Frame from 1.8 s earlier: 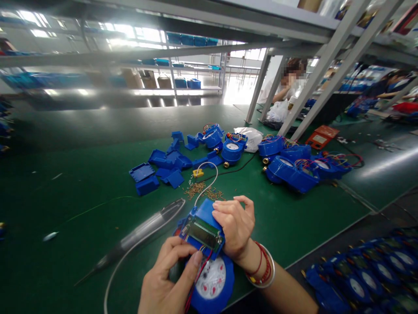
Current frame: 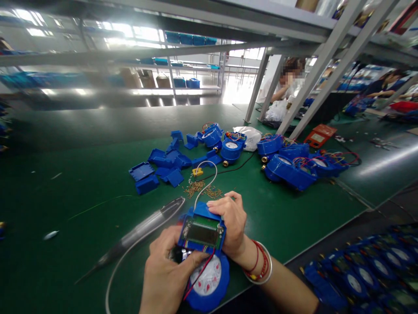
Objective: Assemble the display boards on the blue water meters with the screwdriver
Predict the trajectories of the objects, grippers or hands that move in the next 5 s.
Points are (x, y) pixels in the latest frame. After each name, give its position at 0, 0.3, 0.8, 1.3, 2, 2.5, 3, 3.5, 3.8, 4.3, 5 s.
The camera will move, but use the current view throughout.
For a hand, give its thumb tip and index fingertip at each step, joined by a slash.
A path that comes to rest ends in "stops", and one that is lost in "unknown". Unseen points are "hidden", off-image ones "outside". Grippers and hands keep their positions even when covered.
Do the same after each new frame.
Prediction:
LCD display board in blue holder: (202, 230) (201, 227) (199, 229) (199, 228) (197, 230) (195, 225) (195, 231) (188, 226) (189, 226) (188, 226) (185, 228)
blue water meter with white dial: (205, 265) (205, 265) (205, 265) (205, 265) (205, 265) (205, 265) (204, 258) stops
left hand: (205, 246)/(194, 234) (198, 255)/(184, 250) (190, 255)/(190, 252) (191, 255)/(188, 257) (181, 252)/(193, 250) (179, 247)/(193, 246) (185, 244)/(180, 200) (189, 231)/(196, 201) (192, 238)/(196, 203) (186, 240)/(192, 206) (190, 239)/(192, 206)
right hand: (219, 208)/(210, 213) (216, 205)/(212, 210) (220, 208)/(211, 215) (220, 212)/(210, 218) (215, 209)/(209, 217) (208, 205)/(204, 211) (204, 206)/(203, 213) (197, 209)/(200, 212) (197, 208)/(199, 212) (196, 208)/(196, 211) (194, 208)/(196, 212)

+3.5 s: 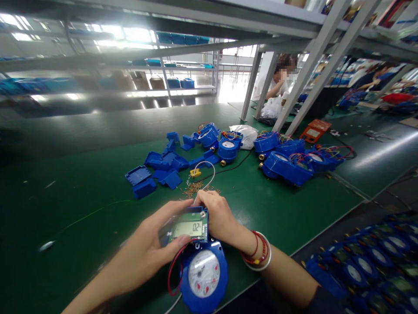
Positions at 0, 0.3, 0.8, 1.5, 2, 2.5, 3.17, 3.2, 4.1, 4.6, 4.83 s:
LCD display board in blue holder: (187, 228) (187, 228) (186, 228) (184, 230) (187, 228) (184, 227) (186, 228) (186, 228) (186, 233) (196, 228) (193, 231)
left hand: (188, 234)/(193, 202) (190, 240)/(194, 205) (186, 242)/(190, 208) (189, 242)/(189, 208) (186, 242)/(189, 210) (184, 237)/(184, 210) (187, 238)/(187, 211) (187, 238)/(187, 211) (190, 242)/(187, 213) (197, 241)/(204, 219) (192, 241)/(198, 218)
right hand: (196, 210)/(199, 213) (196, 209)/(198, 213) (194, 209)/(194, 212) (193, 210)/(194, 214) (193, 210)/(193, 213) (192, 218)/(187, 210) (192, 247)/(189, 211) (192, 247)/(189, 212) (197, 250)/(203, 194) (212, 244)/(199, 270) (211, 252)/(217, 275)

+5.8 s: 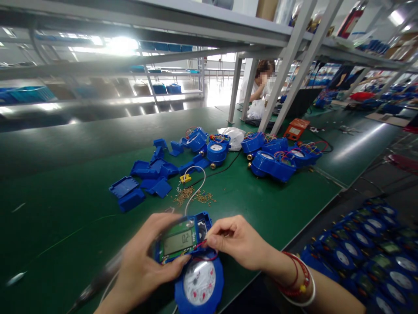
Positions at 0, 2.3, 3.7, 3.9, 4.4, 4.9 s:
LCD display board in blue holder: (176, 241) (186, 232) (185, 225) (189, 227) (189, 230) (192, 225)
left hand: (182, 250)/(179, 221) (188, 236)/(179, 214) (187, 251)/(183, 211) (192, 241)/(186, 207) (192, 236)/(186, 212) (194, 231)/(187, 209)
right hand: (205, 244)/(205, 247) (218, 230)/(211, 234) (191, 237)/(194, 236) (199, 235)/(198, 236) (205, 227)/(206, 227) (207, 221)/(208, 222)

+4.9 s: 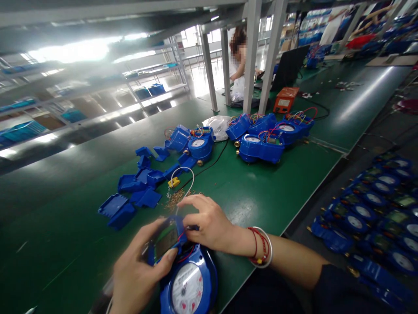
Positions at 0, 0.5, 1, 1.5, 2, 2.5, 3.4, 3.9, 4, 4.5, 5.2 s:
left hand: (170, 245)/(161, 223) (174, 246)/(165, 225) (176, 245)/(166, 224) (177, 247)/(167, 225) (171, 260)/(166, 223) (171, 252)/(166, 225) (176, 258)/(170, 224) (176, 251)/(169, 225) (176, 250)/(167, 226) stops
right hand: (183, 231)/(185, 232) (187, 254)/(175, 225) (172, 265)/(177, 228) (179, 237)/(173, 224) (178, 236)/(172, 224) (178, 236)/(174, 224) (178, 237)/(174, 224) (179, 244)/(171, 221) (182, 254)/(172, 215) (188, 274)/(181, 233) (185, 239)/(181, 236)

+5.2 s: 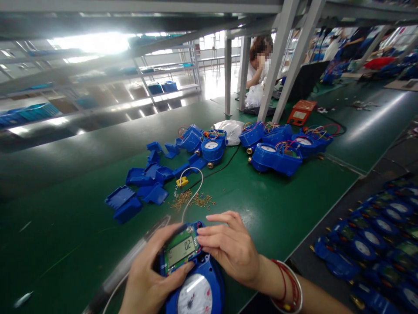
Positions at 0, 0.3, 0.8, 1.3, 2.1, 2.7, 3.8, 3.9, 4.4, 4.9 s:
left hand: (187, 258)/(179, 228) (186, 259)/(178, 229) (186, 258)/(177, 228) (185, 257)/(177, 228) (184, 258)/(177, 229) (185, 259)/(177, 229) (182, 259)/(174, 228) (184, 259)/(175, 228) (189, 256)/(182, 227) (192, 255)/(187, 226)
right hand: (205, 248)/(200, 244) (198, 249)/(201, 241) (196, 247)/(204, 242) (199, 247)/(200, 244) (195, 246)/(197, 242) (202, 248)/(202, 244) (199, 249)/(193, 255) (201, 250)/(195, 255) (205, 264)/(193, 255) (202, 282)/(197, 254)

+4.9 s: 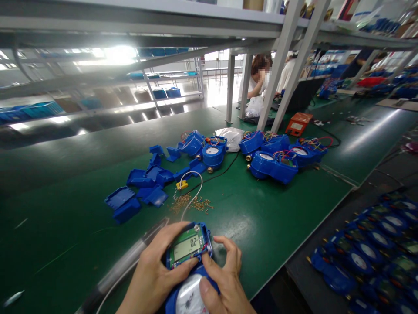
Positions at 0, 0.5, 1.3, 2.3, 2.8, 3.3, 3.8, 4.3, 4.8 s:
left hand: (192, 254)/(188, 226) (196, 254)/(193, 225) (191, 257)/(187, 228) (194, 259)/(192, 224) (192, 257)/(192, 224) (194, 253)/(192, 222) (191, 256)/(187, 227) (149, 249)/(166, 225) (169, 263)/(174, 232)
right hand: (201, 281)/(197, 254) (196, 302)/(204, 250) (199, 310)/(208, 244) (210, 289)/(209, 238) (213, 287)/(214, 235) (213, 287)/(211, 238) (214, 274)/(211, 236) (189, 269)/(185, 230) (190, 268)/(186, 229)

